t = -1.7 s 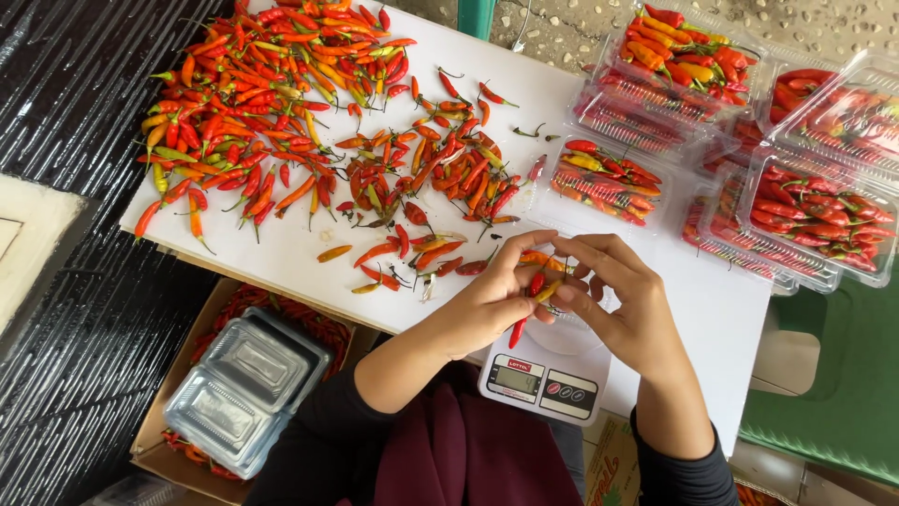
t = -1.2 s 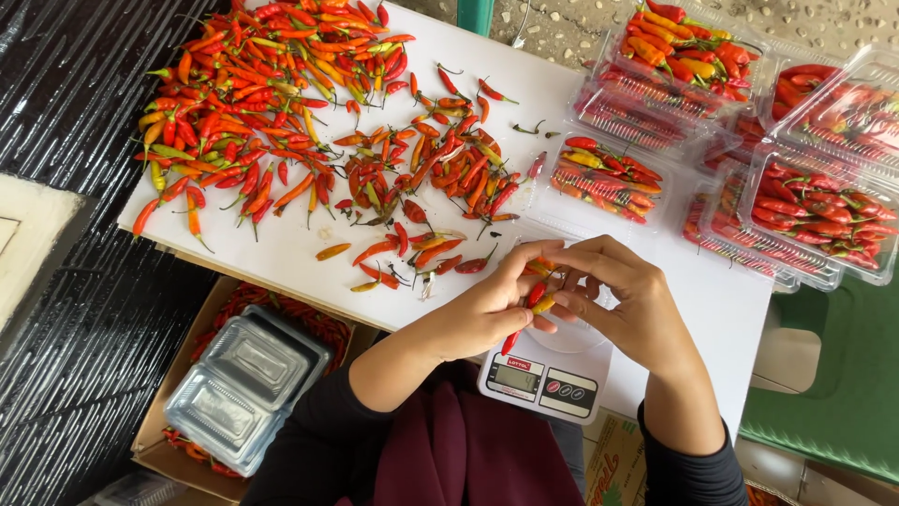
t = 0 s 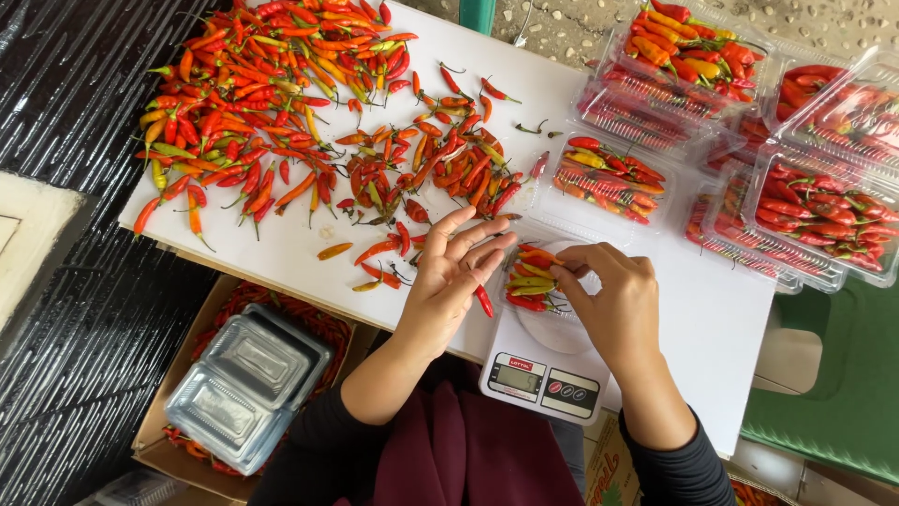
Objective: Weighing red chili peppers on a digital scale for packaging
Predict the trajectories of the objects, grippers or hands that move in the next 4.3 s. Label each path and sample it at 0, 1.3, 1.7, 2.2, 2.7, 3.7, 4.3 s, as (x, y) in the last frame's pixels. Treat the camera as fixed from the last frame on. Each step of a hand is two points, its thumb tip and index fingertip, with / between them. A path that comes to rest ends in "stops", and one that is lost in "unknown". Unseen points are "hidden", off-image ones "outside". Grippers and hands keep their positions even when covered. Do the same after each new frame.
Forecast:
red chili pepper: (482, 298) (534, 294) (563, 288) hidden hidden hidden hidden
left hand: (484, 271)/(474, 210) (528, 289)/(520, 221) (514, 297)/(517, 269) (507, 292)/(512, 262) (510, 285)/(513, 268) (412, 265)/(408, 240) (326, 327)/(315, 304)
right hand: (557, 266)/(561, 258) (521, 308)/(531, 284) (574, 294)/(582, 282) (551, 287)/(555, 281) (547, 302)/(545, 298) (593, 315)/(584, 287) (410, 240)/(390, 227)

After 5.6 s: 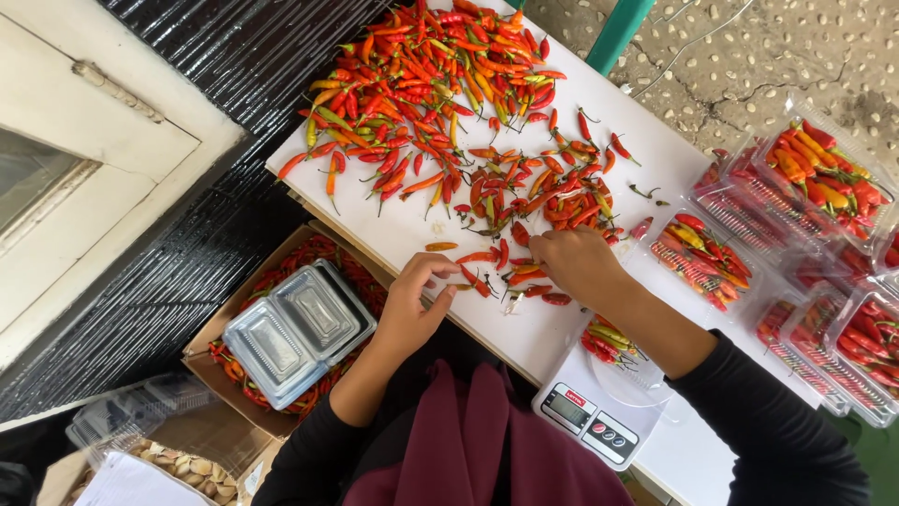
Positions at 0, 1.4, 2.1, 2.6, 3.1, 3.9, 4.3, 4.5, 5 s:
pile of chili peppers: (421, 87) (421, 87) (421, 87) (421, 87) (414, 76) (418, 87) (435, 110) (446, 120) (477, 158)
left hand: (453, 286)/(458, 272) (615, 336)/(635, 327) (481, 258)/(491, 242) (441, 244)/(448, 228) (417, 167)/(387, 126) (401, 147)/(375, 125) (450, 191)/(445, 165) (471, 202)/(483, 170) (378, 167)/(348, 126)
right hand: (547, 268)/(544, 263) (674, 345)/(673, 337) (580, 216)/(580, 197) (512, 134)/(516, 79) (488, 98)/(486, 45) (462, 110)/(456, 54) (492, 166)/(471, 135) (509, 193)/(491, 169) (587, 155)/(591, 122)

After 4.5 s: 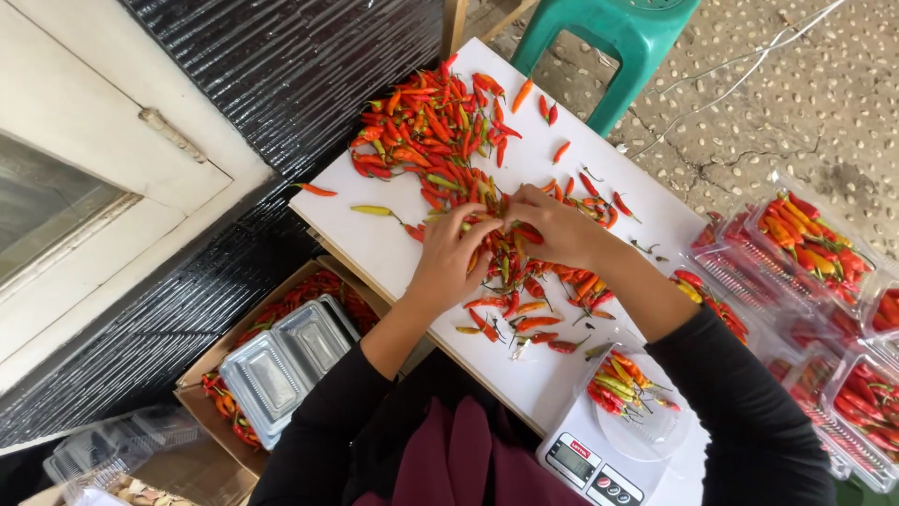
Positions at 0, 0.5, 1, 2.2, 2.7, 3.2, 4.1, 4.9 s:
pile of chili peppers: (464, 176) (491, 210) (491, 210) (440, 156) (440, 175) (450, 210) (449, 216) (457, 216)
left hand: (487, 253)/(500, 224) (402, 216)/(377, 178) (418, 216)/(396, 182) (391, 159)/(356, 122) (409, 165)/(382, 125) (375, 165)/(360, 132) (366, 155)/(351, 137) (394, 141)/(363, 97)
right hand: (523, 247)/(507, 223) (597, 216)/(600, 186) (545, 158)/(538, 159) (429, 56)/(433, 53) (416, 110)/(413, 93) (423, 108)/(420, 91) (383, 128)/(396, 93) (393, 120)/(391, 106)

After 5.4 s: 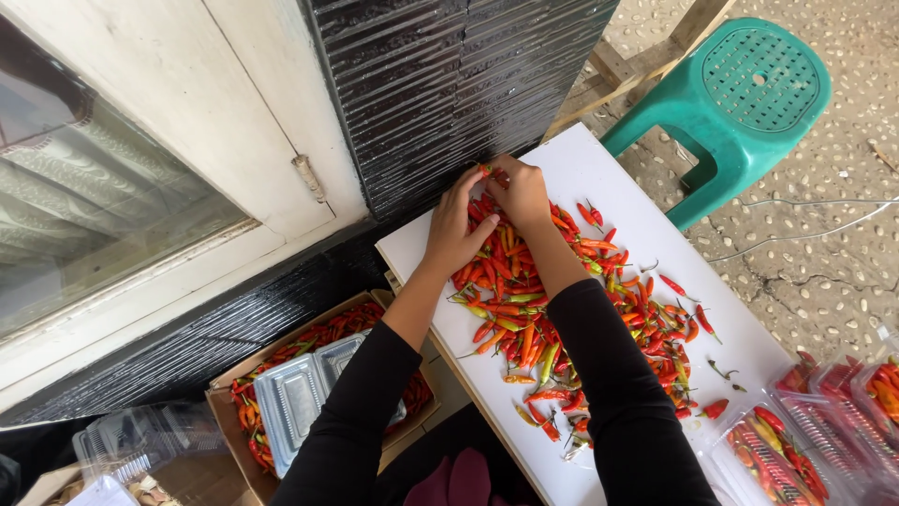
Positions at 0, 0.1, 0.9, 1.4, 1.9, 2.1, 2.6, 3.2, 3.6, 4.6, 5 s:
pile of chili peppers: (534, 298) (531, 297) (532, 296) (551, 317) (567, 318) (578, 321) (580, 318) (555, 302) stops
handful of chili peppers: hidden hidden hidden hidden hidden hidden hidden (623, 376) (687, 434) (787, 489) (777, 474)
left hand: (495, 217)/(482, 171) (487, 212)/(477, 172) (469, 210)/(471, 189) (506, 234)/(510, 216) (523, 289)/(539, 275) (539, 330)/(553, 315) (559, 320)/(559, 270) (621, 374)/(641, 374) (708, 460)/(710, 443) outside/(820, 505) (807, 497)/(811, 488)
right hand: (486, 181)/(488, 171) (487, 182)/(490, 172) (479, 194)/(474, 179) (522, 244)/(514, 236) (598, 341)/(580, 327) (624, 352)/(613, 334) (663, 428)/(651, 408) outside outside outside/(859, 505) outside

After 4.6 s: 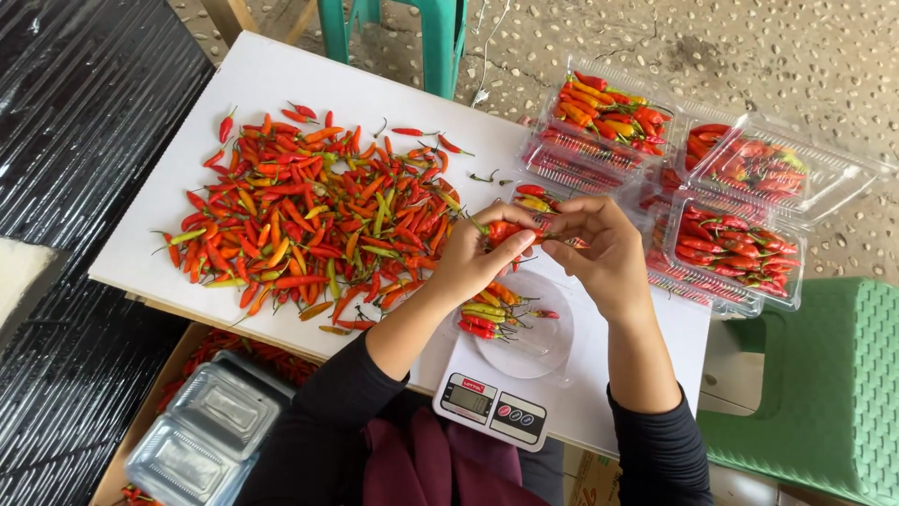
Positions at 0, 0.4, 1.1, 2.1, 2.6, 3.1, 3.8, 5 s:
handful of chili peppers: (504, 233) (485, 226) (485, 225) (484, 226) (497, 248) (505, 259) (503, 249) (507, 269)
small orange chili pepper: (544, 235) (563, 264) (542, 293) (526, 319) (539, 309) stops
small red chili pepper: hidden hidden hidden hidden (524, 255) (542, 269) (556, 303) hidden
left hand: (531, 238)/(533, 228) (510, 228)/(515, 219) (506, 228)/(513, 221) (507, 230)/(512, 222) (524, 256)/(535, 249) (535, 266)/(543, 262) (525, 250)/(529, 243) (539, 285)/(540, 269)
right hand: (544, 247)/(563, 207) (582, 267)/(580, 244) (563, 297)/(559, 292) (538, 321)/(543, 311) (556, 291)/(560, 258) (555, 280)/(552, 268) (560, 311)/(556, 303) (553, 301)/(546, 282)

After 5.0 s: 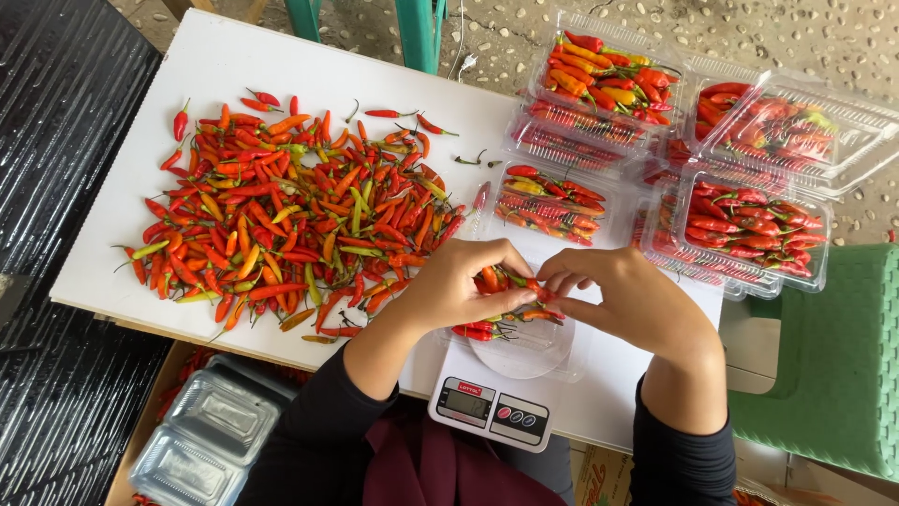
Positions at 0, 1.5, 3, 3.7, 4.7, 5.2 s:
handful of chili peppers: (494, 280) (475, 260) (481, 264) (483, 260) (481, 259) (470, 261)
left hand: (531, 296)/(531, 278) (510, 252)/(515, 251) (509, 253)/(519, 250) (508, 252)/(518, 250) (504, 258)/(524, 245) (502, 258)/(510, 214)
right hand: (549, 309)/(540, 288) (545, 326)/(533, 292) (544, 291)/(533, 273) (547, 302)/(537, 277) (505, 288)/(514, 252) (519, 290)/(515, 227)

